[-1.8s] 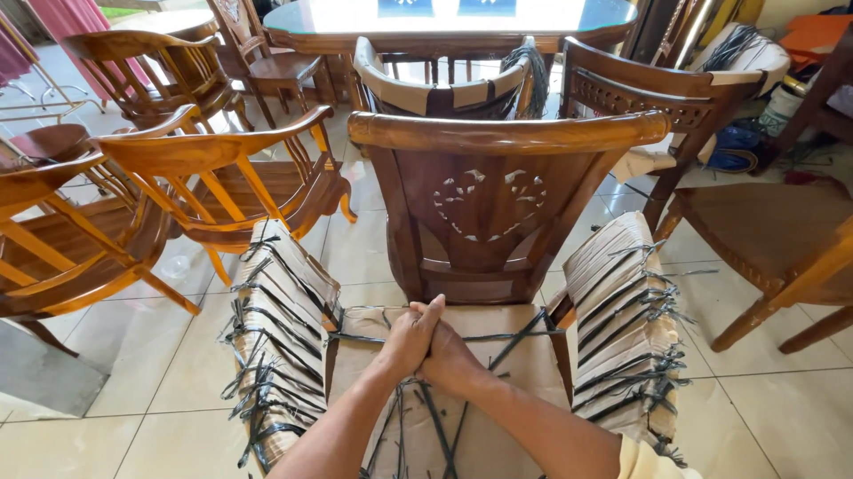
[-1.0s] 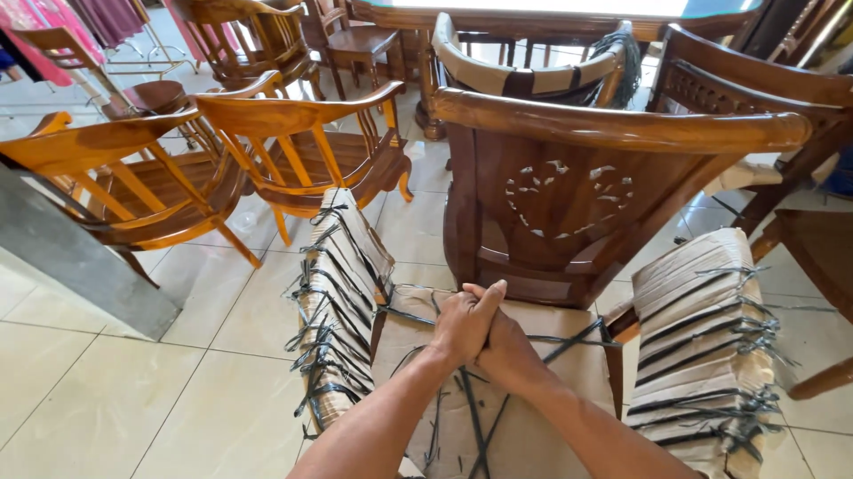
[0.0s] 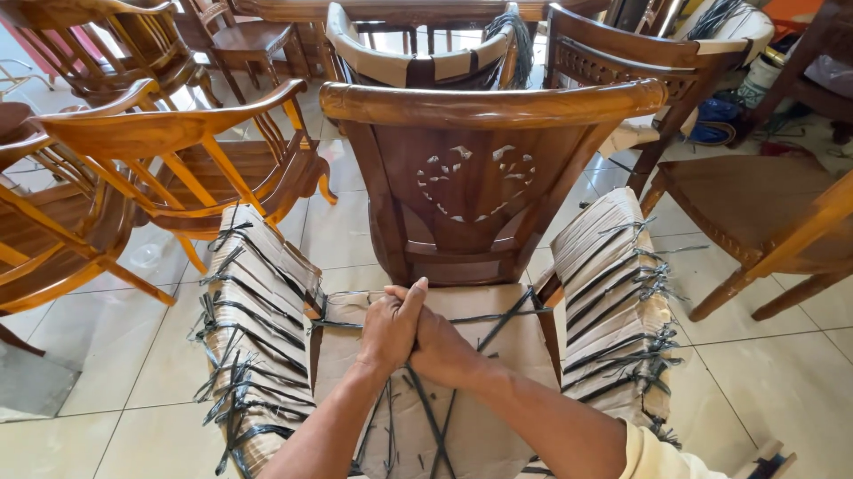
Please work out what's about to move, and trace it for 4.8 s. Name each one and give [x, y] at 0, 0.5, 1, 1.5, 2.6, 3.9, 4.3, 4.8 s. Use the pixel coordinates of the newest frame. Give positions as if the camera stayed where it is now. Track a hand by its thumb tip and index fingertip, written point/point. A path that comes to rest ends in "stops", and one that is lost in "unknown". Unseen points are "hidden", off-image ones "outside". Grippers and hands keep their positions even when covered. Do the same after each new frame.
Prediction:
black plastic raffia string: hidden hidden hidden hidden hidden [415, 270] [441, 242] [424, 273]
left hand: [427, 280]/[420, 319] [423, 283]/[420, 321] [425, 287]/[424, 316] [393, 273]/[416, 285] [361, 259]/[382, 278] [400, 274]/[407, 293] stops
right hand: [404, 347]/[393, 316] [398, 347]/[393, 321] [393, 357]/[388, 330] [406, 338]/[383, 304] [421, 304]/[430, 299] [435, 266]/[433, 272] [513, 201]/[509, 211] [433, 239]/[435, 228]

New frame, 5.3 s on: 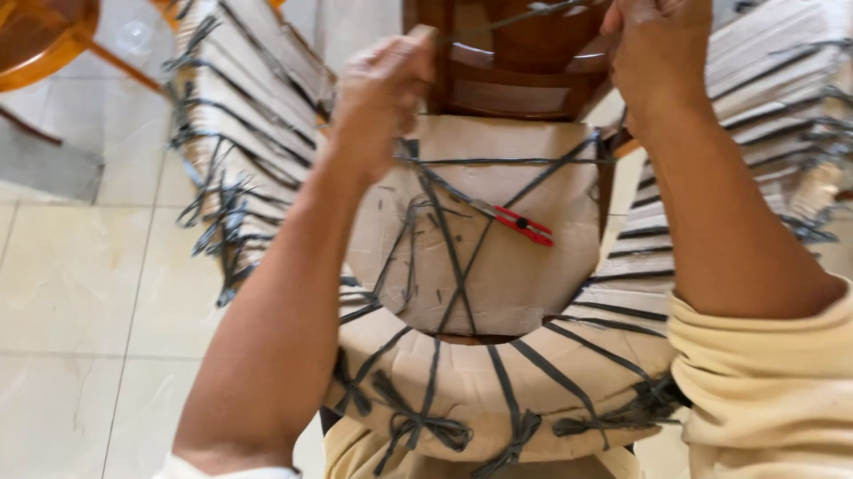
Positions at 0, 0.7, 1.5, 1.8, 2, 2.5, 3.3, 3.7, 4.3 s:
black plastic raffia string: [526, 15] [507, 115] [490, 200] [487, 206] [487, 204] [479, 205] [479, 203] stops
left hand: [418, 42]/[414, 77] [243, 9]/[263, 37] [483, 133]/[487, 119] [489, 131]/[485, 115] [491, 132]/[485, 112] [496, 136]/[492, 125] [495, 117]/[495, 122] [498, 129]/[497, 124] [493, 117]/[491, 122]
right hand: outside/[613, 32] [674, 30]/[659, 67] [515, 101]/[489, 90] [510, 116]/[496, 112] [504, 114]/[492, 104] [510, 107]/[518, 133] [511, 103]/[506, 99] [505, 83]/[523, 124] [505, 95]/[507, 110]

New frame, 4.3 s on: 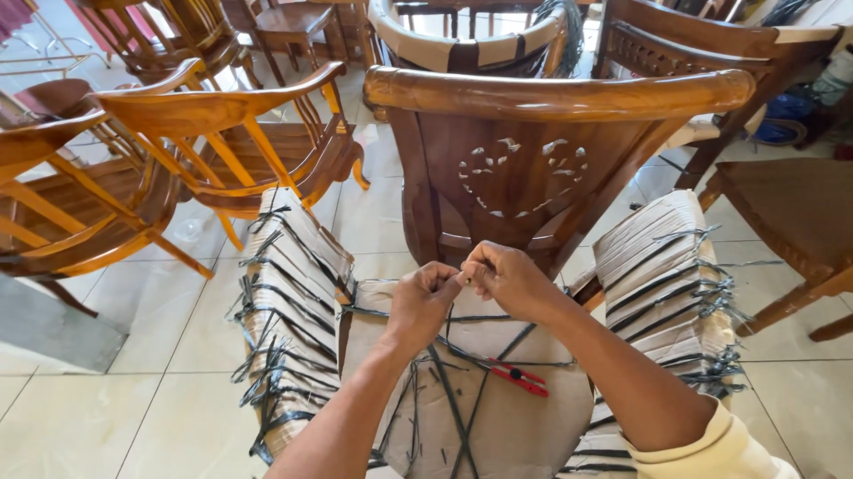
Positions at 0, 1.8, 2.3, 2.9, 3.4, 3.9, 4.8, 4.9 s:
black plastic raffia string: [453, 343] [461, 328] [480, 379] [499, 428] [470, 370] [555, 471] outside outside
left hand: [461, 282]/[461, 286] [431, 292]/[414, 302] [443, 296]/[421, 314] [505, 393]/[504, 389] [490, 432]/[484, 434] [521, 429]/[501, 429] outside outside

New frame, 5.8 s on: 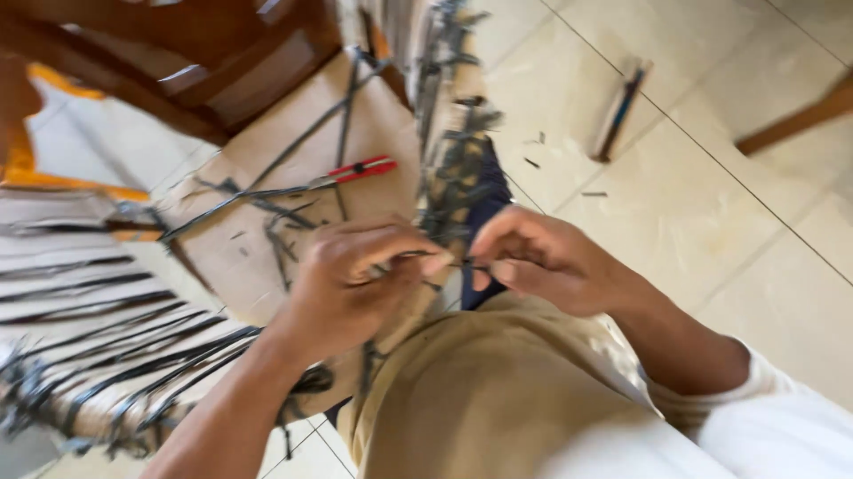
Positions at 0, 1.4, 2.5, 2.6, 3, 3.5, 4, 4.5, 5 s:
black plastic raffia string: [462, 263] [424, 243] [426, 249] [424, 252] [412, 236] [409, 244] [399, 249] [394, 246] [395, 274]
left hand: [422, 265]/[439, 255] [418, 265]/[411, 274] [405, 255]/[389, 278] [405, 253]/[386, 278] [402, 234]/[394, 260] [388, 229]/[381, 263] [382, 236]/[378, 266] [380, 234]/[373, 258] [386, 253]/[391, 287]
right hand: [500, 273]/[481, 255] [445, 239]/[418, 223] [447, 232]/[452, 240] [442, 233]/[446, 237] [427, 239]/[405, 204] [432, 235]/[416, 219] [435, 252]/[427, 223] [432, 251]/[426, 234] [390, 259]/[401, 288]

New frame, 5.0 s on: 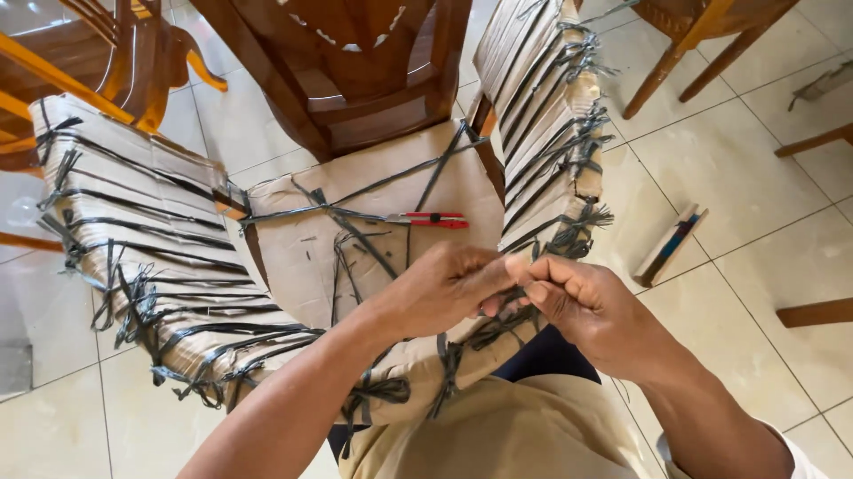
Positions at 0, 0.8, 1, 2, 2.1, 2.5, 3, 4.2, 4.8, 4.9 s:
black plastic raffia string: [520, 293] [522, 293] [520, 302] [544, 293] [540, 297] [546, 295] [539, 289] [530, 304] [533, 300] [536, 298]
left hand: [522, 272]/[507, 304] [499, 254]/[474, 283] [471, 249]/[456, 275] [522, 326]/[535, 321] [534, 327]/[534, 320] [541, 315]/[531, 314] [530, 296]/[527, 294] [511, 294]/[521, 274] [510, 288]/[517, 247] [514, 291]/[515, 252]
right hand: [525, 278]/[520, 306] [543, 313]/[560, 322] [559, 338]/[571, 351] [546, 318]/[553, 330] [548, 306]/[553, 315] [557, 303]/[557, 299] [555, 291]/[556, 292] [541, 340]/[540, 333] [563, 316]/[572, 326] [569, 311]/[573, 321]

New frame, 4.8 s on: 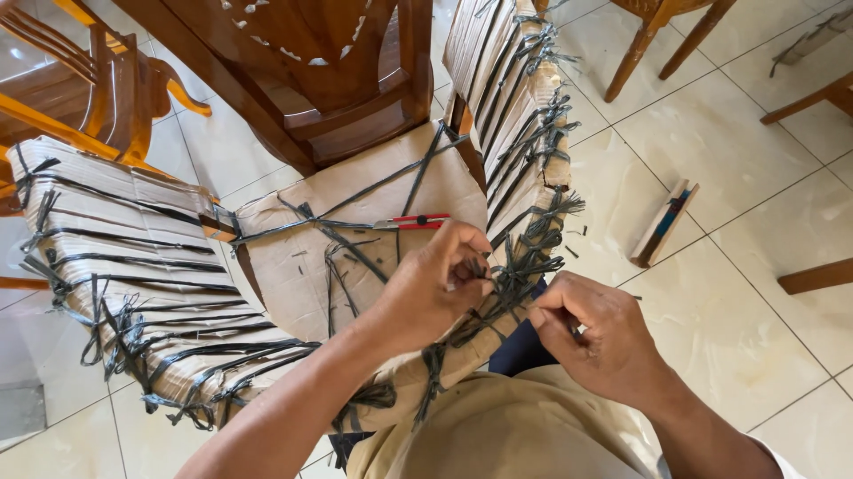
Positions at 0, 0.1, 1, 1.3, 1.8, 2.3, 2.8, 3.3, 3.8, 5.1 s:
black plastic raffia string: [507, 301] [509, 299] [497, 310] [497, 309] [497, 313] [496, 316] [500, 312] [506, 292] [498, 300] [511, 291]
left hand: [484, 291]/[486, 250] [487, 294]/[484, 255] [479, 303]/[474, 260] [474, 301]/[472, 267] [474, 304]/[468, 268] [473, 307]/[463, 266] [468, 291]/[476, 280] [494, 304]/[497, 303] [483, 289]/[494, 291] [362, 215]/[346, 175]
right hand: [538, 314]/[546, 323] [542, 309]/[547, 318] [529, 340]/[532, 347] [521, 340]/[528, 345] [523, 337]/[529, 346] [527, 338]/[533, 347] [526, 316]/[522, 328] [514, 284]/[485, 288] [508, 282]/[487, 294] [538, 271]/[537, 259]

